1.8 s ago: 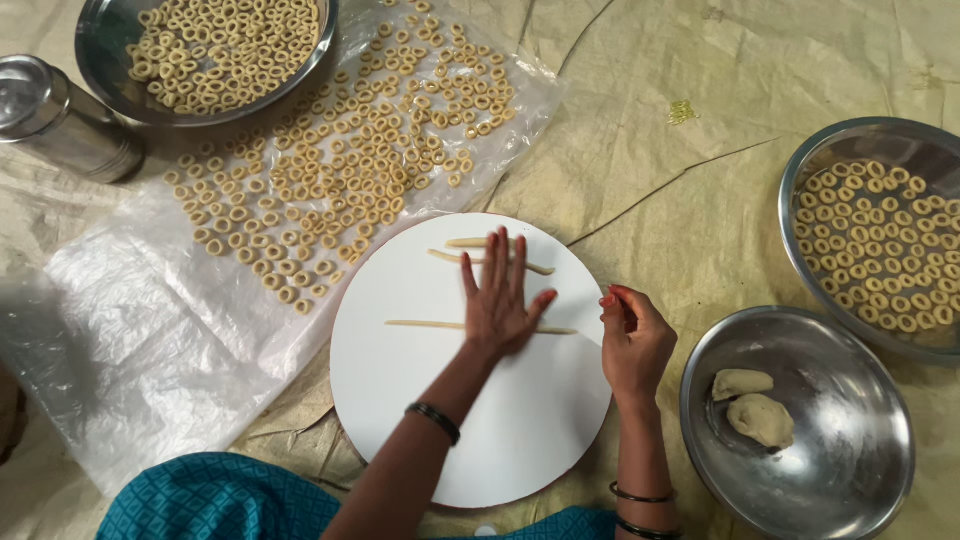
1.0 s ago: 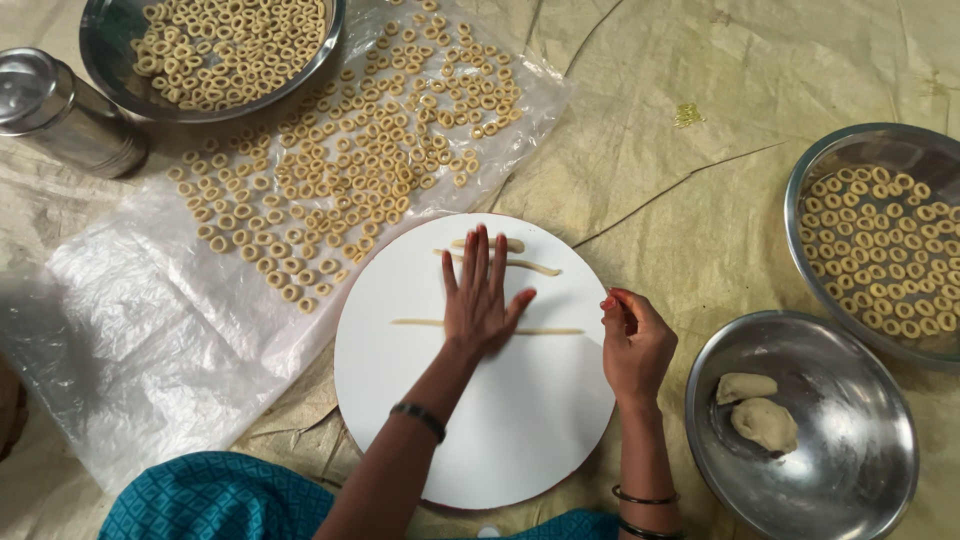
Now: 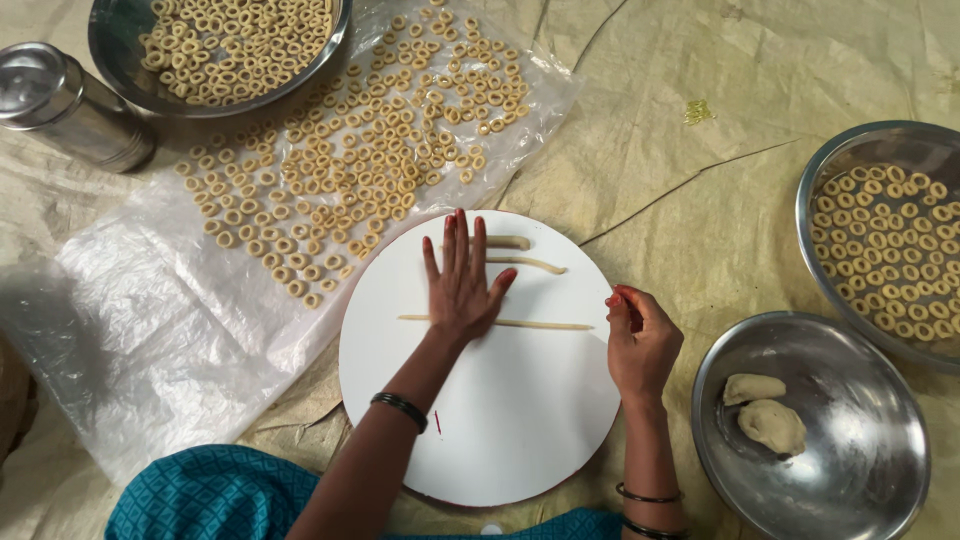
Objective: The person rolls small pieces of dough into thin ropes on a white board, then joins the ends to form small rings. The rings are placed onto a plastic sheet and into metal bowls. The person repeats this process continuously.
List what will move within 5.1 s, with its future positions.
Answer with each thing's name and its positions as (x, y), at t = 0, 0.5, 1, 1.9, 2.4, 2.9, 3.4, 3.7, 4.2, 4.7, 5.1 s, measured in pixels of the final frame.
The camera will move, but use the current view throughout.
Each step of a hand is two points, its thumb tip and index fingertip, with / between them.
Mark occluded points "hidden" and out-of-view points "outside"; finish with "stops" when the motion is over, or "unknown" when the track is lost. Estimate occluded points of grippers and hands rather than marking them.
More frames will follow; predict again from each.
long thin dough rope: (497, 322) (497, 346) (502, 353) (505, 362) (502, 322) (501, 351) (496, 357) (501, 337) (494, 353) (498, 307) (495, 359)
left hand: (514, 272)/(477, 220) (514, 327)/(482, 270) (521, 348)/(491, 287) (478, 350)/(451, 290) (485, 283)/(456, 224) (552, 334)/(523, 273) (549, 363)/(530, 295) (557, 311)/(533, 250) (578, 389)/(560, 318) (593, 284)/(571, 223) (584, 411)/(575, 340)
right hand: (618, 301)/(616, 290) (611, 299)/(613, 289) (613, 299)/(613, 288) (613, 298)/(613, 288) (613, 299)/(613, 288) (614, 298)/(614, 287) (624, 293)/(626, 286) (626, 295)/(629, 286) (651, 292)/(654, 283) (655, 290)/(657, 283) (661, 291)/(662, 281)

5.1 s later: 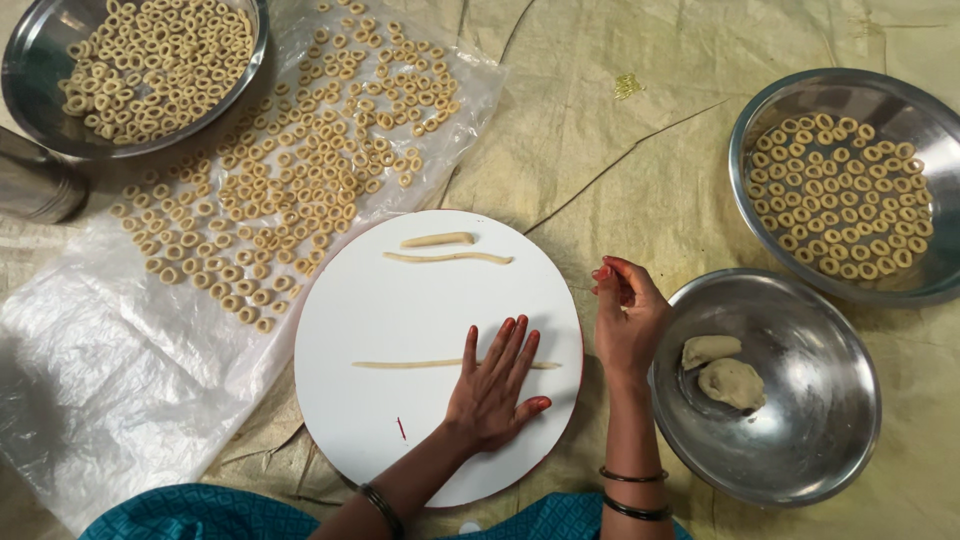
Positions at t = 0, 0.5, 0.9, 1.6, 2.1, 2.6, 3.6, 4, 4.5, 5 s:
long thin dough rope: (456, 363) (458, 320) (455, 359) (458, 354) (455, 310) (458, 361) (468, 346) (466, 325) (469, 354) (468, 359)
medium-length dough rope: (449, 256) (449, 256) (449, 256) (449, 256) (441, 257) (448, 280) (448, 280) (448, 280) (448, 280) (448, 256)
left hand: (552, 401)/(533, 332) (580, 295)/(555, 233) (585, 393)/(557, 324) (596, 391)/(573, 320) (579, 254)/(546, 200) (579, 397)/(554, 326) (557, 359)/(524, 294) (464, 293)/(437, 244) (472, 372)/(449, 320) (547, 302)/(518, 245)

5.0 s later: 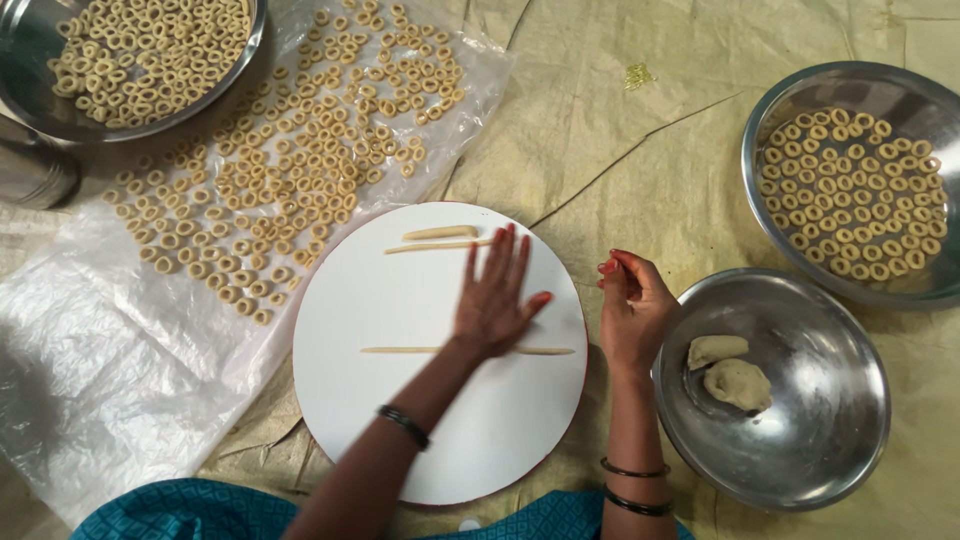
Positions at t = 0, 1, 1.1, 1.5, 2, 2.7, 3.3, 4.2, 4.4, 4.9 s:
long thin dough rope: (468, 349) (465, 342) (464, 365) (467, 335) (466, 352) (459, 317) (463, 307) (460, 312) (464, 314) (463, 349)
short thick dough log: (441, 233) (441, 233) (441, 233) (441, 233) (441, 233) (441, 233) (441, 233) (441, 233) (441, 239) (429, 261)
left hand: (550, 294)/(522, 235) (596, 333)/(579, 272) (595, 382)/(583, 319) (602, 305)/(574, 244) (569, 382)/(537, 312) (533, 309)/(503, 249) (539, 286)/(511, 227) (500, 281)/(464, 225) (483, 284)/(451, 226) (480, 354)/(451, 290)

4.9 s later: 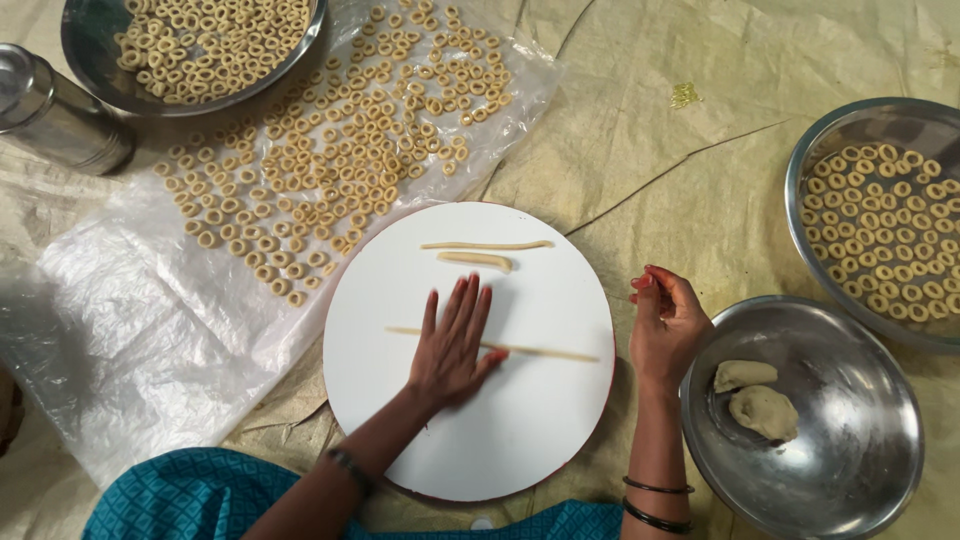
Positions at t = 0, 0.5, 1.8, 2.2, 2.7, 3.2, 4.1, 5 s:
long thin dough rope: (494, 347) (493, 346) (413, 447) (413, 447) (413, 447) (413, 447) (413, 447) (497, 326)
left hand: (506, 354)/(482, 288) (468, 334)/(438, 276) outside outside (139, 526)/outside (148, 523)/outside (208, 530)/(206, 476) (500, 338)/(490, 332)
right hand: (645, 278)/(647, 270) (644, 281)/(647, 273) (604, 420)/(607, 415) (636, 436)/(641, 433) (630, 464)/(640, 458) (608, 485)/(622, 479) (566, 485)/(585, 443) (630, 336)/(632, 318)

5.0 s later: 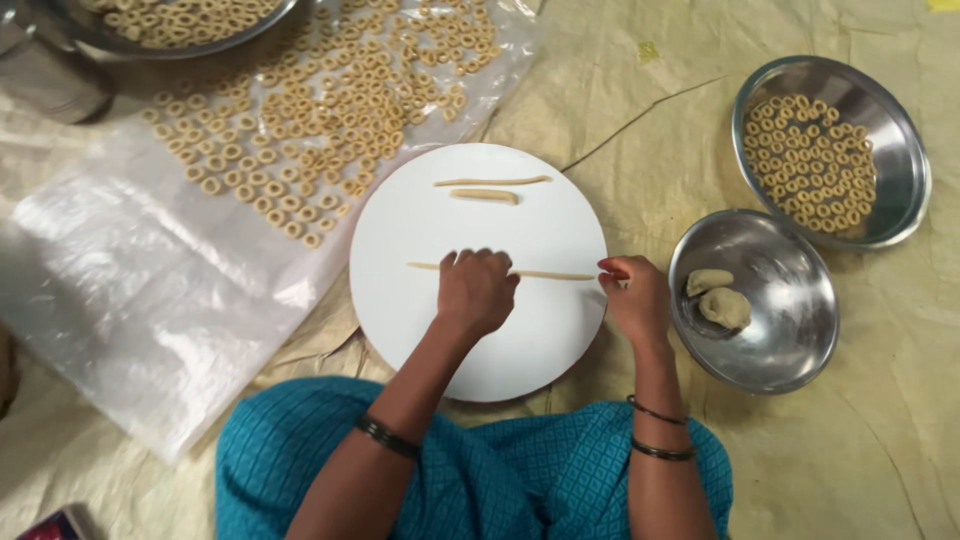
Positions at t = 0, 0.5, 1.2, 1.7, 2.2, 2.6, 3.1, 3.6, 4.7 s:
long thin dough rope: (504, 272) (505, 264) (510, 277) (515, 280) (525, 284) (516, 273) (511, 275) (506, 289) (498, 270)
left hand: (516, 276)/(504, 274) (549, 268)/(551, 242) (563, 275)/(561, 271) (561, 272)/(559, 253) (476, 233)/(470, 210) (451, 209)/(446, 193) (373, 160)/(367, 146) (373, 170)/(373, 156) (379, 173)/(381, 158)
right hand: (602, 277)/(603, 264) (581, 275)/(582, 261) (578, 275)/(578, 270) (587, 274)/(586, 263) (609, 268)/(609, 258) (492, 277)/(495, 260) (418, 271)/(422, 226) (415, 307)/(419, 259) (408, 244)/(410, 207)

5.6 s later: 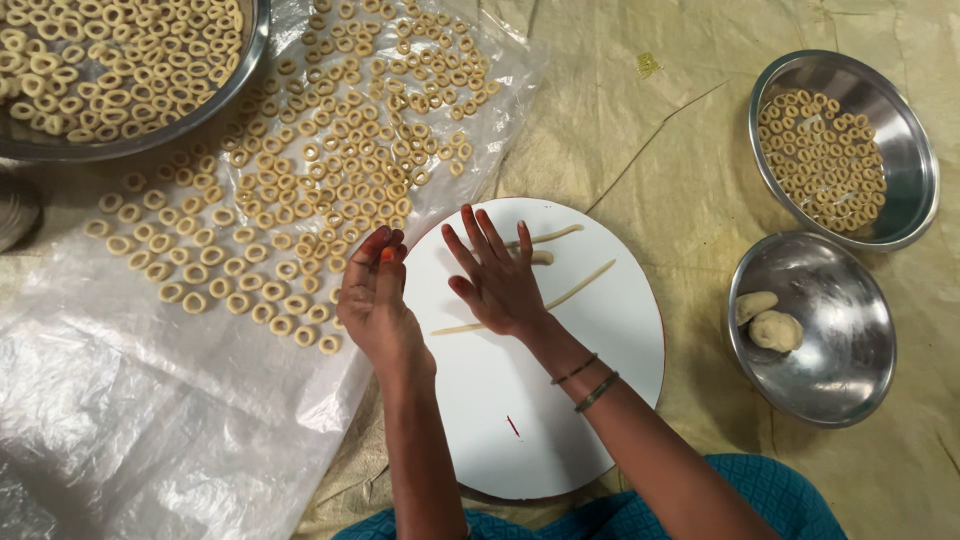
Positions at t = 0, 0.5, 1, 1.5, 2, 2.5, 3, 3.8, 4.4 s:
long thin dough rope: (531, 314) (546, 356) (544, 324) (551, 335) (562, 358) (552, 324) (560, 355) (555, 348) (564, 364)
right hand: (449, 281)/(446, 228) (477, 375)/(468, 323) (504, 281)/(508, 230) (512, 301)/(514, 252) (536, 347)/(540, 293) (551, 249)/(568, 201) (569, 306)/(579, 254) (571, 284)/(581, 235) (603, 307)/(608, 257)

